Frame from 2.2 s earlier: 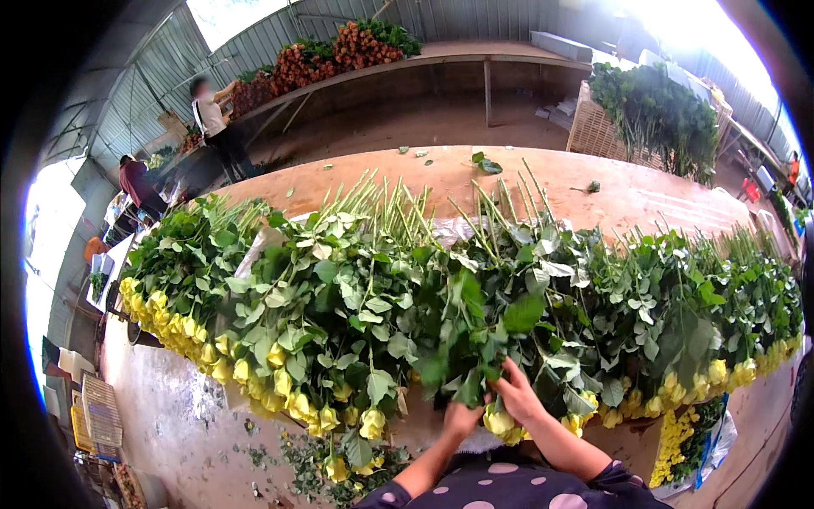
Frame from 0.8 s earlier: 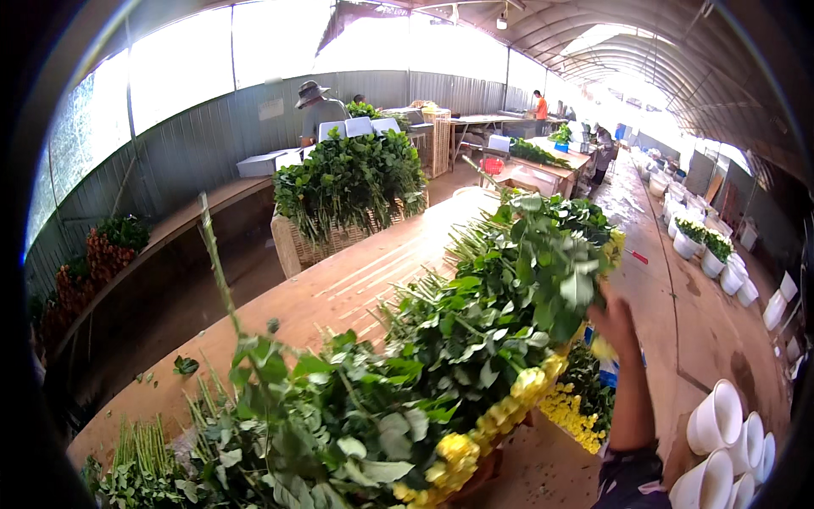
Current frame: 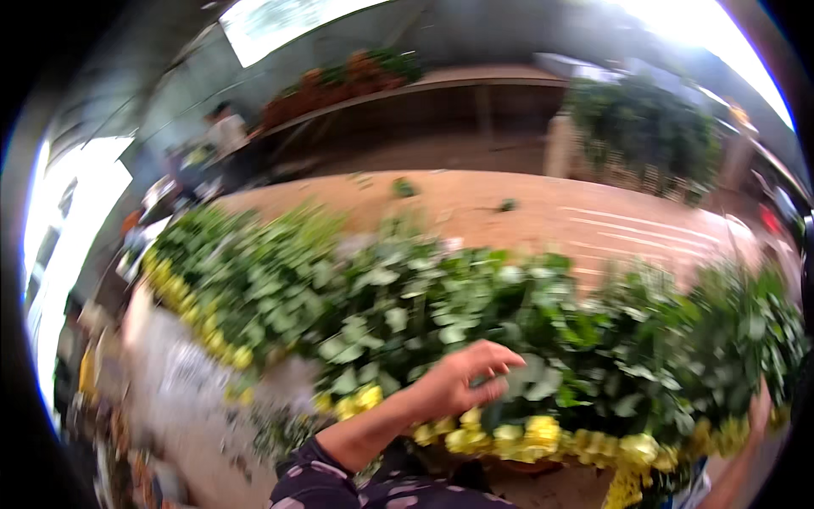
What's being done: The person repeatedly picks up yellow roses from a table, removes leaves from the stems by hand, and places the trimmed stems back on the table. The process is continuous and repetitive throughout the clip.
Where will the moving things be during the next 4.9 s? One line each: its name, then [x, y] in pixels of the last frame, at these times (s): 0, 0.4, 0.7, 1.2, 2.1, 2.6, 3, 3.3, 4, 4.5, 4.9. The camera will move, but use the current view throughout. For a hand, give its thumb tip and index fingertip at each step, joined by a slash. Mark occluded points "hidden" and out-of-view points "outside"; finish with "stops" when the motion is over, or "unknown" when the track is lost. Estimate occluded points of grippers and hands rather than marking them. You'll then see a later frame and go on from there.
leafy yellow rose: hidden [257, 322] [285, 341] [302, 336] [343, 328] [339, 334] hidden hidden hidden hidden hidden
leafy yellow rose: hidden hidden hidden hidden [302, 339] [304, 334] [301, 320] [313, 319] [736, 333] hidden hidden
leafy yellow rose: hidden hidden hidden hidden hidden hidden [275, 327] [303, 334] [299, 336] [295, 338] [265, 351]
left hand: [492, 386]/[506, 362] [248, 362]/[239, 351] [290, 388]/[285, 380] [283, 364]/[269, 346] [292, 403]/[301, 396] [276, 391]/[270, 372] [252, 388]/[262, 382] [281, 396]/[283, 391] [295, 380]/[298, 373] [275, 384]/[284, 387] [225, 311]/[229, 311]

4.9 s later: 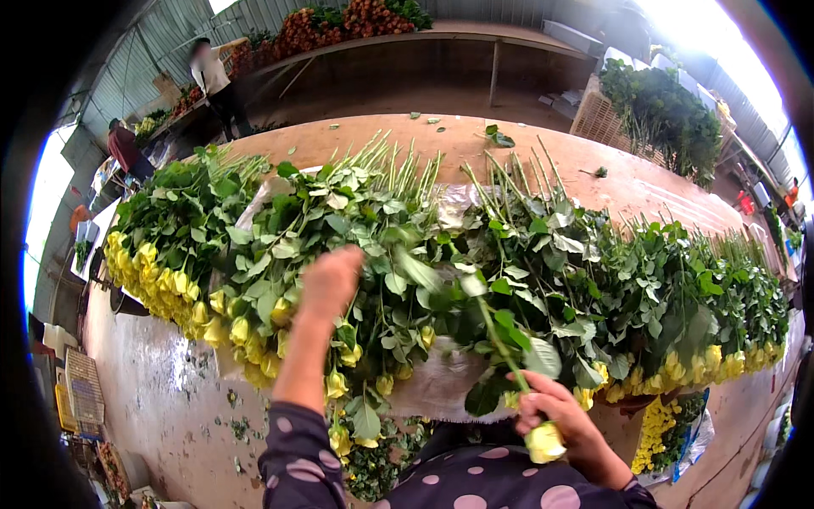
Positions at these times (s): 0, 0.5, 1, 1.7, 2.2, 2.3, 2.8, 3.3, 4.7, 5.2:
leafy yellow rose: [490, 331] [631, 303] [669, 281] hidden hidden hidden hidden hidden hidden hidden
leafy yellow rose: hidden [412, 266] [459, 282] [492, 307] [675, 280] [677, 296] hidden hidden hidden hidden
leafy yellow rose: hidden hidden hidden hidden [400, 294] [415, 307] [526, 300] [482, 323] hidden hidden
small bunch of yellow roses: hidden hidden hidden hidden hidden hidden hidden [340, 319] [429, 302] [402, 346]
left hand: [356, 273]/[362, 272] [406, 353]/[398, 332] [452, 379]/[452, 360] [483, 376]/[477, 368] [413, 361]/[399, 347] [438, 359]/[424, 347] [381, 395]/[355, 372] [293, 363]/[310, 346] [402, 383]/[391, 365] [393, 420]/[398, 401]
right hand: [532, 396]/[515, 376] [664, 382]/[653, 353] [680, 351]/[681, 330] [502, 379]/[500, 357] [678, 336]/[684, 317] [629, 341]/[628, 323] [579, 398]/[554, 368] [487, 388]/[480, 383] [746, 281]/[748, 268] [470, 385]/[451, 382]

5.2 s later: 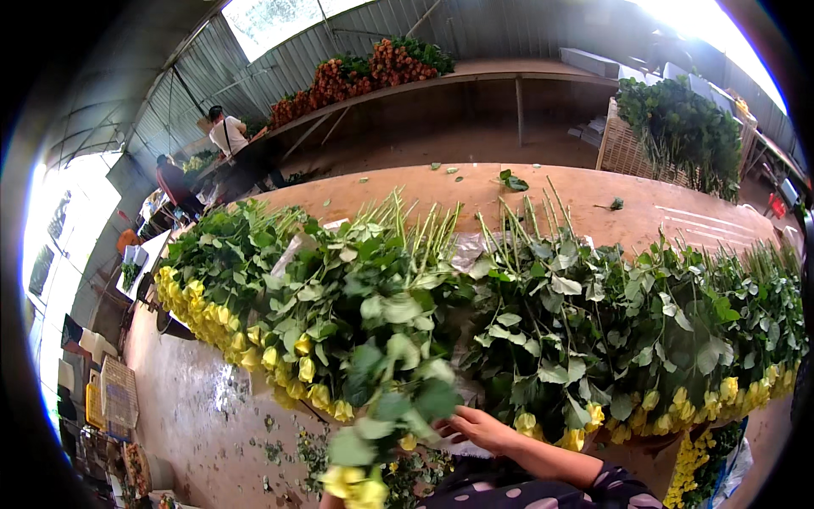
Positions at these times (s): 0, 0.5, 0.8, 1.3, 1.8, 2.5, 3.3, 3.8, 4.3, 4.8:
small bunch of yellow roses: [388, 379] [426, 368] [458, 363] [622, 338] [575, 310] [539, 336] [539, 336] hidden hidden hidden
leafy yellow rose: hidden hidden hidden hidden [403, 345] [495, 355] [478, 358] hidden hidden hidden
leafy yellow rose: hidden hidden hidden hidden hidden [408, 330] [453, 345] [547, 332] [755, 302] hidden
left hand: [379, 440]/[388, 426] [398, 418]/[405, 395] [444, 378]/[441, 377] [419, 384]/[410, 356] [394, 375]/[402, 362] [412, 401]/[405, 378] [467, 444]/[458, 420] [412, 358]/[389, 341] [418, 368]/[399, 345] [429, 384]/[417, 360]
right hand: [450, 417]/[438, 414] [453, 415]/[456, 391] [472, 396]/[463, 388] [727, 415]/[680, 386] [578, 374]/[584, 341] [540, 390]/[521, 377] [460, 413]/[471, 404] [551, 403]/[545, 402] [765, 356]/[777, 339] [554, 402]/[542, 383]

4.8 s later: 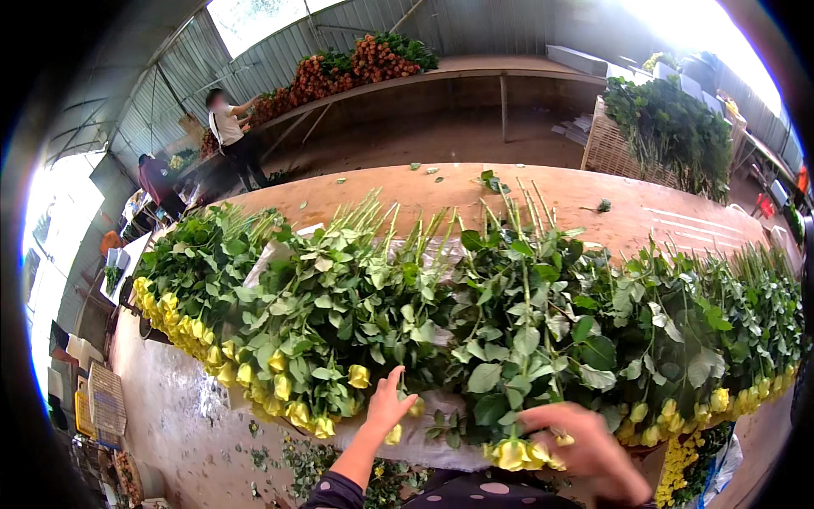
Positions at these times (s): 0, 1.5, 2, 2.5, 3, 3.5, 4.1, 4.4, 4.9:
leafy yellow rose: [407, 337] [433, 343] [517, 341] [527, 349] hidden hidden hidden hidden hidden
leafy yellow rose: hidden hidden [413, 312] [441, 354] [453, 358] [440, 365] [760, 346] hidden hidden
leafy yellow rose: hidden hidden hidden hidden [372, 349] [412, 364] [432, 357] [443, 352] [459, 345]
left hand: [412, 397]/[399, 371] [415, 419]/[405, 392] [401, 367]/[398, 351] [413, 410]/[416, 399] [373, 409]/[370, 395] [419, 418]/[414, 398] [430, 388]/[413, 371] [452, 385]/[438, 371] [436, 410]/[440, 401]
right hand: [544, 428]/[533, 408] [427, 412]/[437, 401] [465, 432]/[476, 396] [424, 412]/[428, 400] [432, 428]/[432, 420] [428, 424]/[436, 415] [736, 419]/[742, 405] unknown

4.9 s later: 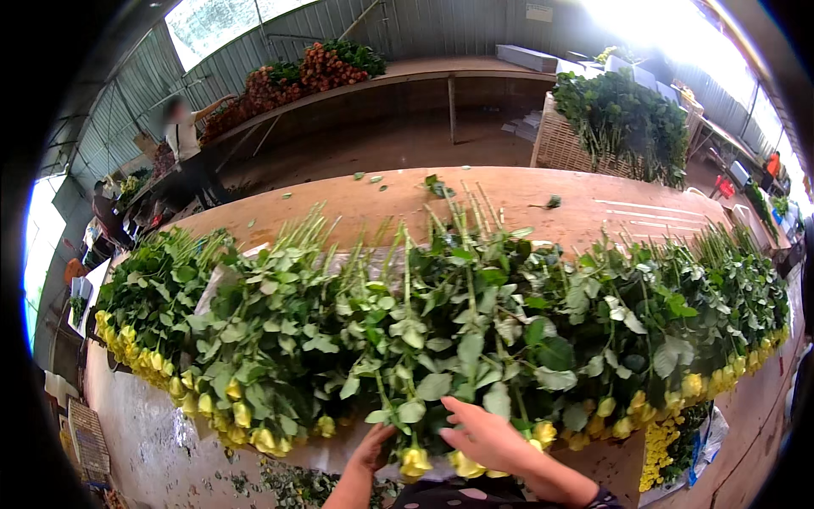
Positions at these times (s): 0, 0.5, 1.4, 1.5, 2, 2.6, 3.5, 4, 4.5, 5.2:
leafy yellow rose: [410, 359] [465, 350] hidden hidden hidden hidden hidden hidden hidden hidden
leafy yellow rose: hidden [363, 355] [393, 357] [409, 366] [414, 365] [426, 348] hidden hidden hidden hidden
leafy yellow rose: hidden hidden hidden hidden hidden [363, 370] [401, 361] [394, 349] [401, 343] [413, 358]
leafy yellow rose: hidden hidden hidden hidden hidden hidden hidden [326, 331] [332, 362] [353, 376]
left hand: [394, 426]/[398, 416] [368, 401]/[368, 378] [383, 395]/[401, 397] [387, 391]/[416, 392] [333, 397]/[323, 378] [373, 434]/[364, 406] [341, 393]/[335, 387] [343, 386]/[344, 375] [336, 391]/[353, 387] [342, 420]/[349, 398]
right hand: [457, 429]/[462, 396] [471, 436]/[468, 408] [675, 333]/[677, 312] [461, 437]/[465, 404] [422, 426]/[421, 408] [449, 430]/[452, 407] [408, 431]/[403, 410] [406, 432]/[407, 428] [408, 431]/[406, 429] [411, 436]/[412, 416]

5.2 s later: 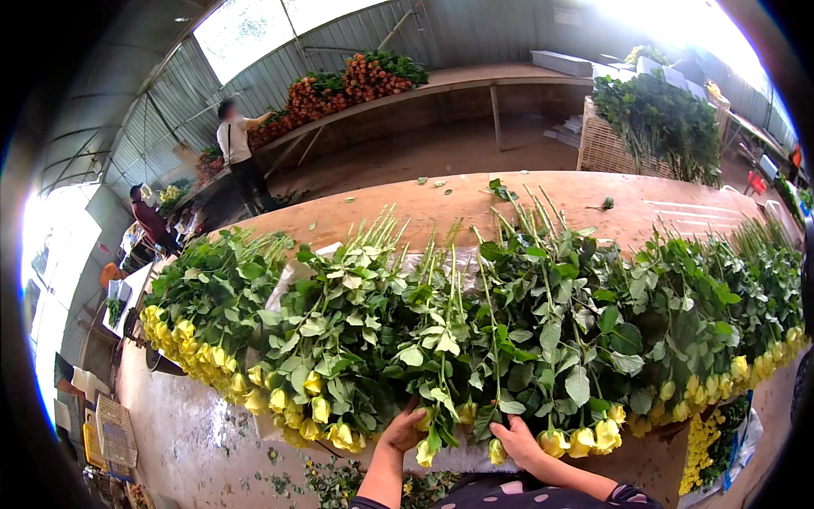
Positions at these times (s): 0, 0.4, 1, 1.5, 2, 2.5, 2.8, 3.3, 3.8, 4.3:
leafy yellow rose: [495, 350] [491, 346] [491, 347] [492, 346] [492, 348] [491, 349] [473, 362] [472, 359] [490, 355] [747, 273]
leafy yellow rose: [424, 337] [422, 339] [413, 337] [415, 338] [411, 344] [437, 350] [451, 364] [455, 362] hidden hidden
left hand: [424, 414]/[426, 393] [421, 406]/[418, 392] [407, 401]/[414, 384] [411, 404]/[417, 383] [406, 419]/[413, 387] [453, 447]/[442, 413] [467, 445]/[461, 424] [460, 436]/[471, 433] [456, 437]/[443, 419] [461, 417]/[455, 404]
right hand: [492, 426]/[492, 407] [489, 426]/[488, 405] [491, 422]/[491, 402] [491, 423]/[491, 401] [491, 423]/[489, 402] [487, 428]/[486, 405] [480, 433]/[481, 423] [470, 439]/[484, 437] [512, 422]/[506, 418] [743, 346]/[754, 316]

